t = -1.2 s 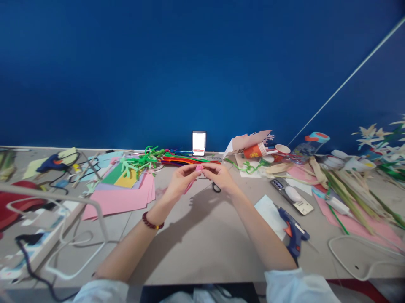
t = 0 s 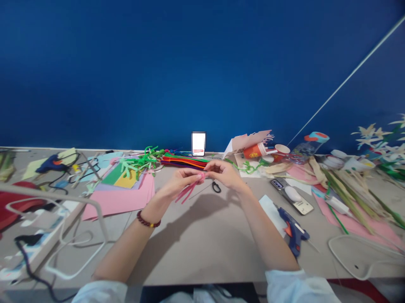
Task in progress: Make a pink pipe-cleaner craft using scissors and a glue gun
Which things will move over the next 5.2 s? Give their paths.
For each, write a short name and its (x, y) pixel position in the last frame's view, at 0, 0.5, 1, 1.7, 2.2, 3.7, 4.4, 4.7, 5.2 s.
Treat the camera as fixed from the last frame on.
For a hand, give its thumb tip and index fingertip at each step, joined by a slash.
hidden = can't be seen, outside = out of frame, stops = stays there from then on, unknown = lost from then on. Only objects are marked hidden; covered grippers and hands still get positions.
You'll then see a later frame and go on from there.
pink pipe-cleaner craft: (199, 178) (202, 177) (202, 175) (201, 175) (199, 172) (197, 170) (197, 168) (199, 168) (202, 168)
left hand: (201, 176)/(203, 175) (206, 178)/(207, 176) (206, 176)/(204, 174) (205, 176)/(204, 172) (200, 175)/(202, 165) (198, 169)/(196, 165) (196, 169)/(193, 164) (197, 169)/(195, 165) (198, 170)/(199, 167)
right hand: (204, 175)/(206, 170) (204, 175)/(205, 171) (204, 173)/(202, 167) (207, 174)/(200, 174) (202, 171)/(201, 169) (199, 172)/(199, 163) (196, 173)/(195, 162) (199, 171)/(197, 163) (202, 170)/(199, 164)

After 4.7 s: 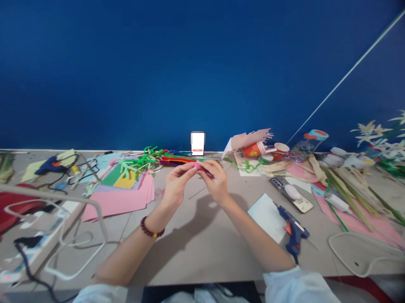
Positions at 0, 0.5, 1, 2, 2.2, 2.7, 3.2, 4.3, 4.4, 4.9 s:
left hand: (196, 169)/(194, 165) (197, 170)/(198, 167) (196, 171)/(199, 169) (195, 177)/(199, 176) (195, 177)/(200, 176) (196, 177)/(200, 175) (196, 177)/(199, 174) (198, 169)/(196, 167) stops
right hand: (198, 171)/(196, 162) (201, 170)/(198, 164) (201, 171)/(198, 167) (200, 176)/(197, 171) (200, 175)/(198, 171) (201, 175)/(199, 170) (201, 174)/(198, 170) (200, 173)/(198, 160) (201, 171)/(198, 160) (202, 170)/(196, 168)

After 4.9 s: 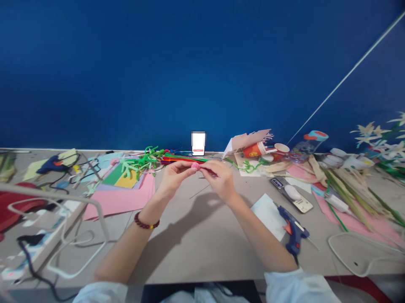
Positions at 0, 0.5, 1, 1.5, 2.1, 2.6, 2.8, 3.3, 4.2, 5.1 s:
left hand: (197, 169)/(196, 165) (197, 168)/(195, 166) (196, 167)/(194, 165) (199, 170)/(197, 167) (199, 171)/(196, 167) (201, 175)/(199, 170) (197, 172)/(196, 167) (198, 172)/(197, 170) (199, 172)/(197, 172) (197, 175)/(199, 173)
right hand: (203, 169)/(197, 168) (203, 174)/(200, 166) (285, 249)/(289, 235) (288, 252)/(296, 243) (280, 236)/(288, 227) (205, 173)/(201, 167) (200, 171)/(198, 168) (202, 171)/(197, 173) (200, 173)/(193, 169) (199, 173)/(197, 171)

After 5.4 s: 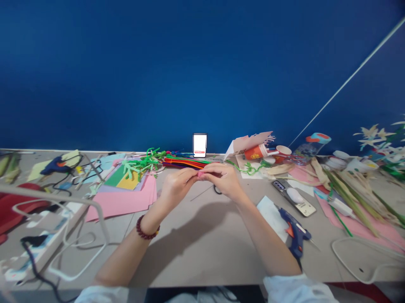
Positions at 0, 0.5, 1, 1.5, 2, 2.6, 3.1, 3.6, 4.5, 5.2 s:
pink pipe-cleaner craft: (201, 175) (202, 175) (209, 174) (210, 181) (207, 177) (206, 177) (206, 175) (207, 173) stops
right hand: (201, 175)/(199, 174) (200, 176)/(198, 172) (208, 170)/(207, 174) (207, 175)/(205, 179) (206, 174)/(206, 174) (205, 177)/(203, 172) (204, 175)/(205, 172) (205, 172)/(206, 170) (204, 173)/(206, 169) (203, 174)/(205, 166)

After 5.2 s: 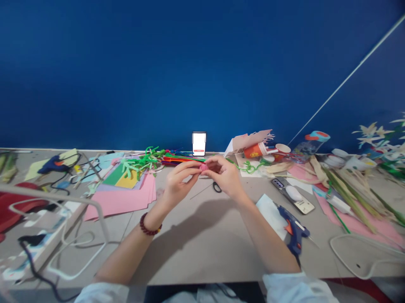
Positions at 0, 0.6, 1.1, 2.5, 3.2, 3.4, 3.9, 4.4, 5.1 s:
pink pipe-cleaner craft: (204, 169) (204, 170) (202, 170) (201, 171) (206, 176) (206, 176) (207, 177) (207, 178) (207, 183)
left hand: (199, 173)/(203, 173) (199, 174)/(203, 170) (198, 173)/(200, 167) (201, 175)/(201, 166) (197, 176)/(203, 175) (197, 178)/(203, 177) (197, 180)/(204, 179) (197, 182)/(203, 180) (200, 186)/(204, 186)
right hand: (202, 172)/(204, 164) (208, 171)/(204, 169) (203, 171)/(201, 168) (202, 175)/(199, 169) (206, 174)/(202, 173) (206, 175)/(202, 174) (206, 176)/(202, 176) (206, 177)/(202, 178) (206, 183)/(202, 185)

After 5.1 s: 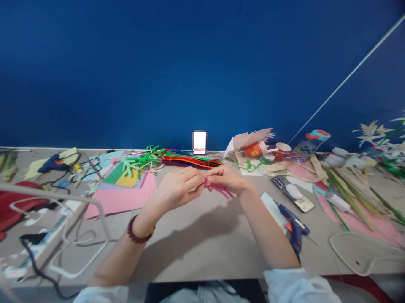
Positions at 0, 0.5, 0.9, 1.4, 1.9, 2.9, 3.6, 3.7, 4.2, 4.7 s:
pink pipe-cleaner craft: (208, 181) (206, 182) (206, 179) (205, 179) (203, 174) stops
left hand: (201, 185)/(205, 185) (201, 184)/(203, 185) (197, 183)/(203, 181) (197, 180)/(201, 180) (196, 179)/(202, 177) (200, 179)/(202, 176) (200, 178)/(201, 177) (201, 178)/(202, 176) (203, 178)/(203, 169) (201, 176)/(202, 174)
right hand: (207, 181)/(203, 183) (205, 180)/(202, 182) (205, 179)/(203, 181) (204, 178)/(202, 179) (202, 175)/(199, 176) (204, 176)/(202, 172) (204, 178)/(202, 169) (204, 177)/(202, 170) (205, 172)/(199, 169) (204, 175)/(205, 169)

